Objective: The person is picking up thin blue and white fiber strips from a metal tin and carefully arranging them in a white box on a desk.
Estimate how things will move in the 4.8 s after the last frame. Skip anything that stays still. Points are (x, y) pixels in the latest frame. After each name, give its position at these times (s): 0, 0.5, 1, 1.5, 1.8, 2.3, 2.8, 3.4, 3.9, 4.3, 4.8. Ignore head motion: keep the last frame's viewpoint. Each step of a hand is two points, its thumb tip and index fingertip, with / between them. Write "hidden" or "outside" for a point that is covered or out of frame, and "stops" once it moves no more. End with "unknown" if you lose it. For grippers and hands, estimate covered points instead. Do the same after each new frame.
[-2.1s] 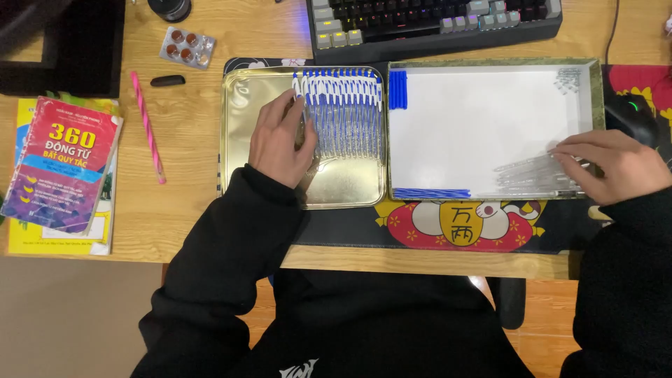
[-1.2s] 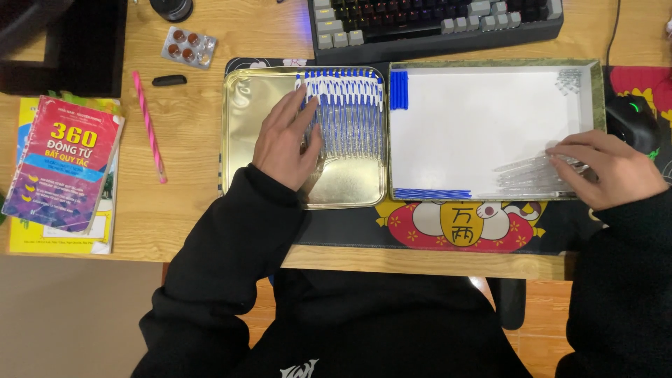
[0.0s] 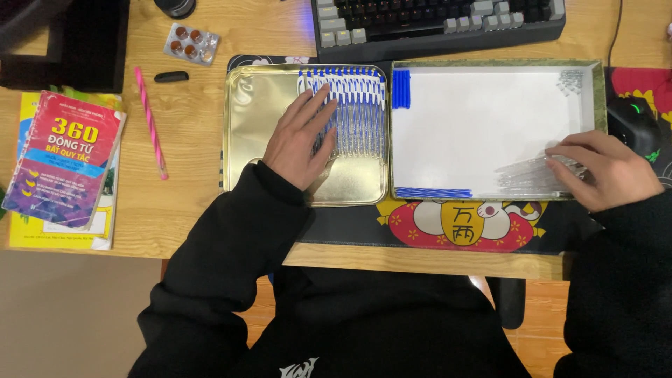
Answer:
clear pen with white and blue clip: (302, 94) (301, 100) (310, 98) (309, 103) (309, 103) (309, 103) (310, 104) (286, 91) (309, 90) (390, 127) (390, 129)
blue pen clicker cap: hidden hidden hidden hidden hidden hidden hidden (281, 70) (314, 68) (415, 106) (412, 108)
left hand: (333, 130)/(336, 102) (320, 121)/(310, 90) (323, 124)/(322, 91) (322, 124)/(325, 96) (320, 120)/(323, 95) (290, 100)/(299, 78) (304, 112)/(309, 91) (296, 114)/(291, 91) (296, 112)/(301, 79) (379, 146)/(392, 112) (379, 148)/(390, 116)
right hand: (554, 167)/(555, 148) (559, 167)/(559, 151) (557, 167)/(554, 150) (556, 167)/(557, 152) (547, 159)/(549, 142) (453, 157)/(449, 142) (437, 161)/(431, 147) (436, 165)/(427, 151) (417, 162)/(420, 158) (393, 181)/(391, 178) (382, 198)/(382, 190)

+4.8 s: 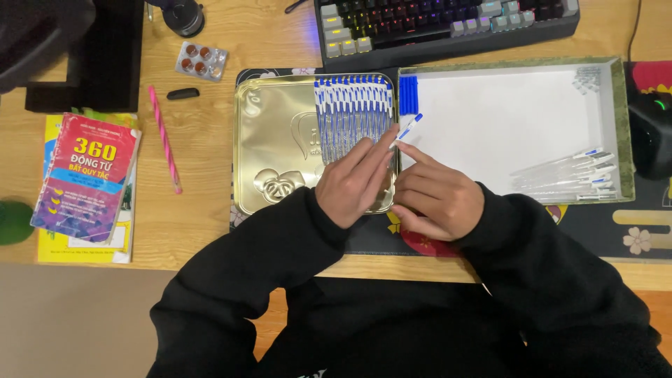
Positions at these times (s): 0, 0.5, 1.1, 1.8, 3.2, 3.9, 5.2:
clear pen with white and blue clip: (396, 141) (389, 143) (392, 145) (403, 160) (392, 161) (389, 158) (385, 156)
blue pen clicker cap: (419, 118) (412, 117) (413, 122) (431, 142) (439, 89) (414, 98) (415, 102)
left hand: (386, 159)/(396, 127) (380, 158)/(391, 126) (381, 164)/(392, 135) (388, 173)/(403, 150) (376, 169)/(390, 155) stops
right hand: (391, 209)/(391, 201) (390, 213)/(392, 207) (384, 213)/(390, 213) (425, 174)/(425, 206) (441, 92)/(455, 103) (405, 101)/(420, 102) (409, 115)/(415, 94)

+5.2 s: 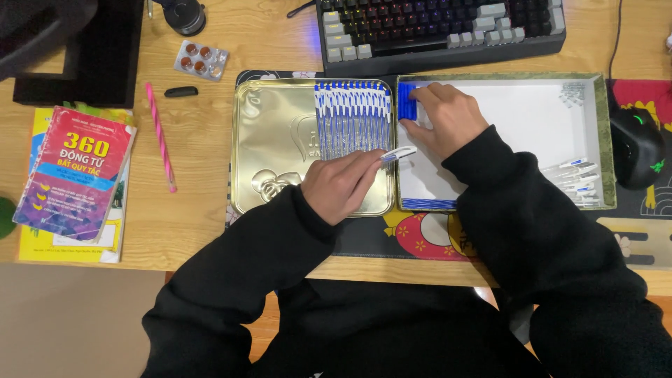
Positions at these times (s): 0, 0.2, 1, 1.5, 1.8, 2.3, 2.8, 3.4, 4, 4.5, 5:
right hand: (407, 121)/(413, 100) (406, 121)/(412, 104) (412, 119)/(410, 106) (411, 118)/(412, 101) (411, 119)/(416, 99) (412, 115)/(418, 104) (417, 109)/(423, 106) (427, 105)/(433, 110) (418, 143)/(409, 138) (410, 158)/(404, 149) (410, 161)/(404, 156)

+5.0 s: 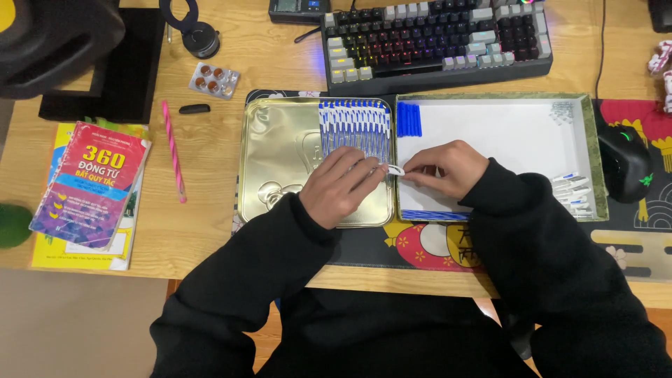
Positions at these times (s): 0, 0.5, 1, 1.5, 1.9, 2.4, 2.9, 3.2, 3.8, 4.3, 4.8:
clear pen with white and blue clip: (386, 168) (379, 149) (379, 144) (379, 146) (378, 146) (381, 147) (382, 149) (384, 152) (394, 177) (397, 176) (406, 179)
thin blue ink refill: hidden (424, 152) (445, 162) (439, 184) (441, 168) (427, 194) (431, 210) hidden hidden hidden hidden
left hand: (377, 170)/(383, 168) (353, 156)/(369, 146) (359, 154)/(368, 139) (361, 155)/(374, 142) (362, 156)/(375, 142) (362, 157)/(375, 144) (361, 158)/(375, 146) (363, 160)/(378, 150) (387, 178)/(392, 179) (387, 179)/(390, 179) (385, 170)/(399, 172)
right hand: (409, 174)/(403, 169) (460, 162)/(452, 155) (484, 171)/(477, 164) (446, 189)/(443, 180) (454, 171)/(453, 165) (435, 194)/(435, 191) (438, 208)/(436, 206) (429, 196)/(429, 190) (412, 187)/(403, 171) (459, 159)/(455, 149) (581, 96)/(591, 97)

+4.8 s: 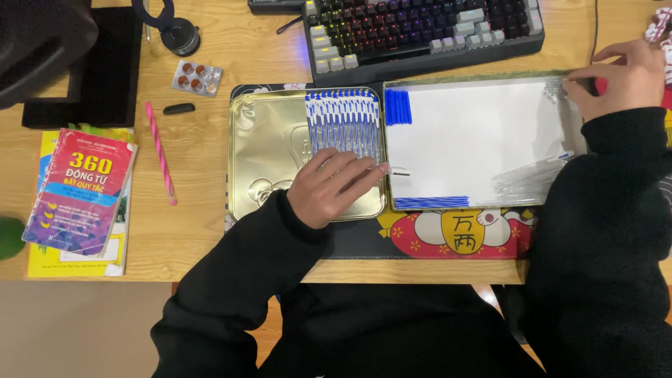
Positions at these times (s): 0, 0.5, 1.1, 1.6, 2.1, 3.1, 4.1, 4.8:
clear pen with white and blue clip: (392, 170) (401, 185) (428, 192) (544, 181) hidden hidden hidden hidden
clear pen with white and blue clip: hidden hidden hidden hidden hidden (309, 120) (296, 115) (300, 111)
left hand: (370, 162)/(383, 164) (367, 180)/(390, 178) (390, 206)/(395, 194) (375, 195)/(395, 187) (361, 176)/(380, 172) (305, 131)/(309, 115) (308, 132)/(305, 120) (321, 135)/(321, 112)
right hand: (573, 73)/(584, 74) (451, 171)/(439, 157) (463, 198)/(446, 183) (580, 198)/(563, 187) (566, 195)/(545, 159) outside outside outside

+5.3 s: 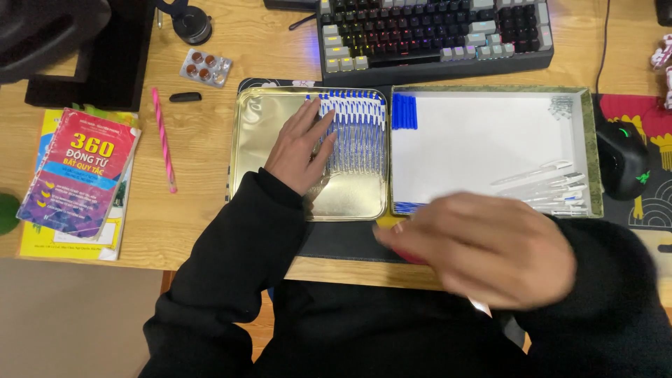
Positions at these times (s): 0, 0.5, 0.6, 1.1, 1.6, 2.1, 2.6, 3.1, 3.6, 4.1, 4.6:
clear pen with white and blue clip: (309, 105) (310, 105) (308, 114) (314, 115) (313, 114) (313, 114) (313, 113) (313, 113) (312, 113) (305, 119) (283, 115)
left hand: (333, 137)/(333, 110) (328, 130)/(319, 108) (322, 131)/(316, 122) (326, 134)/(319, 123) (324, 136)/(322, 120) (324, 135)/(322, 117) (323, 135)/(322, 117) (323, 136)/(320, 116) (323, 135)/(320, 115) (307, 132)/(301, 111) (282, 132)/(275, 119)
right hand: (424, 263)/(392, 237) (369, 197)/(374, 164) (367, 196)/(374, 164) (365, 191)/(372, 158) (365, 188)/(371, 157) (364, 190)/(370, 159) (365, 188)/(371, 158) (367, 185)/(373, 156) (366, 181)/(374, 151) (369, 179)/(375, 149) (365, 180)/(370, 153)

